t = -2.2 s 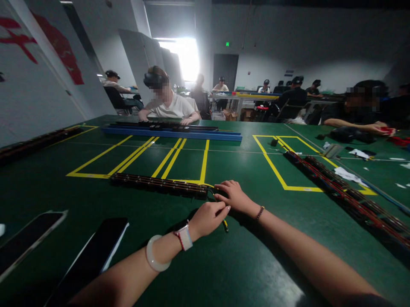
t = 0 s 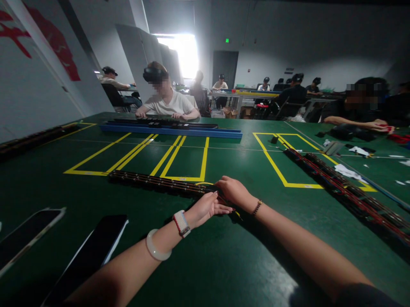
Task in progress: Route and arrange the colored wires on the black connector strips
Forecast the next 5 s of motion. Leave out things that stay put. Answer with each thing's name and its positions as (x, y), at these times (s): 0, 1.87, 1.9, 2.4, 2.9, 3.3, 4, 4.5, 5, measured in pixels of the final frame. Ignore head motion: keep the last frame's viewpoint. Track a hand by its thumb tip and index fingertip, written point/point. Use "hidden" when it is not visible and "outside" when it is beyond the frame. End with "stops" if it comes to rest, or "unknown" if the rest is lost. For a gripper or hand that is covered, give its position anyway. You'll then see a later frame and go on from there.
left hand: (219, 192)/(223, 197) (221, 193)/(228, 201) (221, 193)/(227, 201) (222, 194)/(226, 204) (224, 196)/(226, 204) (223, 196)/(224, 203) (223, 195)/(224, 198) stops

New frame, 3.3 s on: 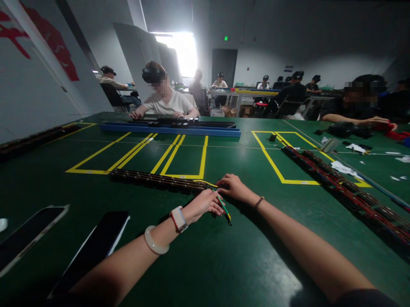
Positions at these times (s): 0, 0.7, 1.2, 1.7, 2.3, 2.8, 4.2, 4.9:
left hand: (219, 191)/(220, 198) (219, 191)/(221, 194) (214, 187)/(217, 194) (215, 190)/(220, 194) (217, 192)/(220, 196) (213, 194)/(211, 201) (216, 186)/(221, 191) (214, 187)/(221, 193)
right hand: (218, 189)/(218, 186) (216, 189)/(215, 190) (216, 196)/(217, 195) (224, 185)/(220, 183) (219, 190)/(217, 186) (220, 187)/(217, 186) (218, 194)/(216, 191) (220, 195)/(218, 192)

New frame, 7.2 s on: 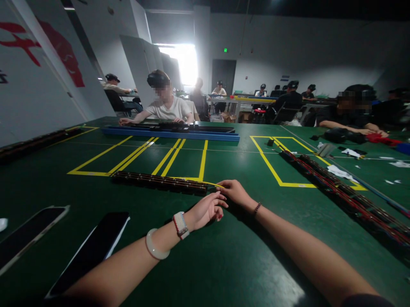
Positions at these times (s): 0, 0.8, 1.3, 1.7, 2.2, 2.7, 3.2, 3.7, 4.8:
short black connector strip with yellow and green wires: (160, 183) (160, 185) (159, 185) (159, 185) (161, 184) (159, 185) (159, 182) (186, 162) (197, 153)
long black connector strip with red and blue wires: (338, 196) (338, 196) (338, 196) (338, 196) (338, 196) (338, 196) (338, 196) (338, 196) (334, 187)
left hand: (219, 193)/(225, 200) (214, 192)/(216, 198) (217, 193)/(222, 196) (218, 194)/(223, 200) (217, 196)/(214, 207) (229, 213)/(221, 212) (235, 233)/(228, 228) (233, 232)/(225, 228) (234, 229)/(224, 227)
right hand: (217, 189)/(215, 189) (215, 199)/(217, 195) (220, 190)/(216, 185) (217, 194)/(214, 190) (218, 191)/(214, 189) (214, 191)/(213, 185) (197, 195)/(203, 185) (221, 164)/(223, 159) (315, 186)/(325, 182)

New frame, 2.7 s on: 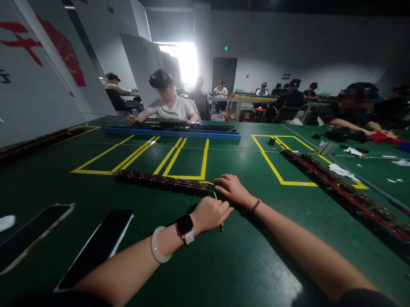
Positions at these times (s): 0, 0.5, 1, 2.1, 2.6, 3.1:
short black connector strip with yellow and green wires: (163, 182) (162, 181) (188, 161) (199, 153) stops
long black connector strip with red and blue wires: (338, 195) (338, 195) (338, 195) (335, 186) (340, 191) (345, 197)
left hand: (231, 211)/(222, 211) (237, 231)/(230, 226) (235, 230)/(227, 226) (235, 226)/(226, 225) stops
right hand: (216, 189)/(214, 183) (199, 193)/(205, 183) (222, 163)/(224, 158) (316, 184)/(326, 181) (329, 196)/(341, 197) (333, 200)/(351, 213)

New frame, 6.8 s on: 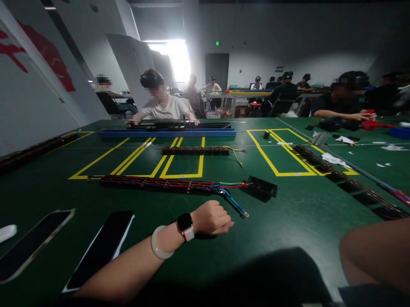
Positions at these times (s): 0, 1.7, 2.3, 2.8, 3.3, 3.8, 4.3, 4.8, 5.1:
left hand: (231, 225)/(221, 224) (234, 206)/(232, 216) (234, 198)/(238, 202) (235, 192)/(239, 198) (236, 201)/(239, 205) (231, 198)/(231, 204) (229, 194)/(234, 202) (231, 201)/(232, 205) (230, 201)/(233, 203)

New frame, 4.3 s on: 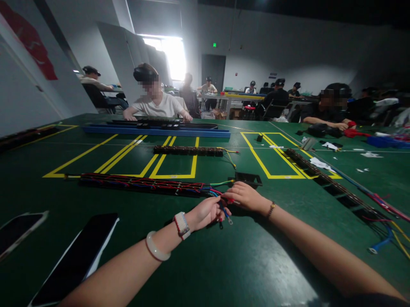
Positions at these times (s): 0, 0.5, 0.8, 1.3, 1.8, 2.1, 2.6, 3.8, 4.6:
left hand: (222, 197)/(227, 205) (224, 204)/(225, 208) (223, 204)/(226, 205) (223, 199)/(222, 203) (218, 205)/(211, 210) (220, 206)/(220, 205) (223, 200)/(223, 204) (226, 203)/(227, 208) (226, 201)/(223, 207)
right hand: (229, 201)/(222, 197) (196, 180)/(198, 181) (195, 183)/(199, 182) (227, 187)/(223, 184) (227, 185)/(223, 183) (211, 195)/(207, 176) (233, 188)/(228, 176) (227, 197)/(229, 193) (227, 189)/(227, 184)

